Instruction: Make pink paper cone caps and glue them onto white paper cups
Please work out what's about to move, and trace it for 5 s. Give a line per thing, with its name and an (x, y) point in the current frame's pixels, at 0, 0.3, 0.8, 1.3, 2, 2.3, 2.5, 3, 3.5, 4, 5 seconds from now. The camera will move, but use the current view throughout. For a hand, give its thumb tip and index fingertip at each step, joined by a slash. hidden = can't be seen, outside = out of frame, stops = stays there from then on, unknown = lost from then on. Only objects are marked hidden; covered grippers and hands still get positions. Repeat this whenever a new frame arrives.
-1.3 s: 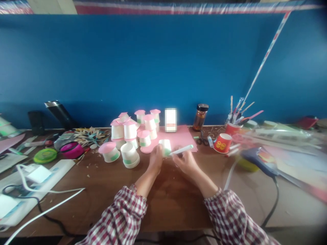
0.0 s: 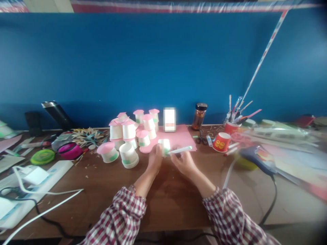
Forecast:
white marker with green end: (181, 150) (183, 148) (183, 148) (183, 149) (187, 145) (185, 148) stops
right hand: (172, 155)/(171, 154) (175, 152)/(174, 152) (174, 152)/(173, 153) (173, 153)/(172, 153) (178, 146)/(177, 149) (175, 149)/(174, 150) stops

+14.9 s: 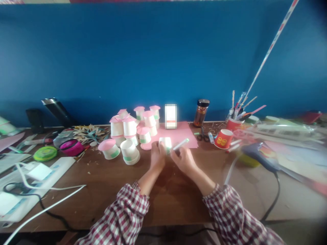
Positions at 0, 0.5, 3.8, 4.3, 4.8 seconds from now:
white marker with green end: (180, 146) (184, 143) (183, 146) (180, 148) (186, 146)
right hand: (171, 151)/(172, 154) (175, 147)/(175, 149) (173, 150)/(173, 151) (172, 151)/(171, 152) (175, 146)/(174, 147)

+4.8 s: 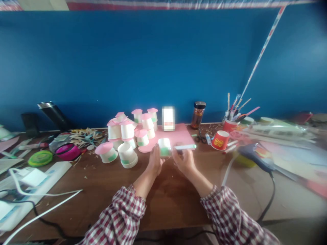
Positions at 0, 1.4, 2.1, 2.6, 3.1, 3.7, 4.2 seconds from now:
white paper cup with green coloring: hidden (162, 146) (160, 145) (163, 145) (167, 151) stops
right hand: (173, 149)/(172, 149) (175, 145)/(175, 150) (175, 146)/(175, 147) (177, 145)/(177, 146) (180, 144)/(178, 146) (177, 146)/(176, 148) (177, 146)/(176, 148)

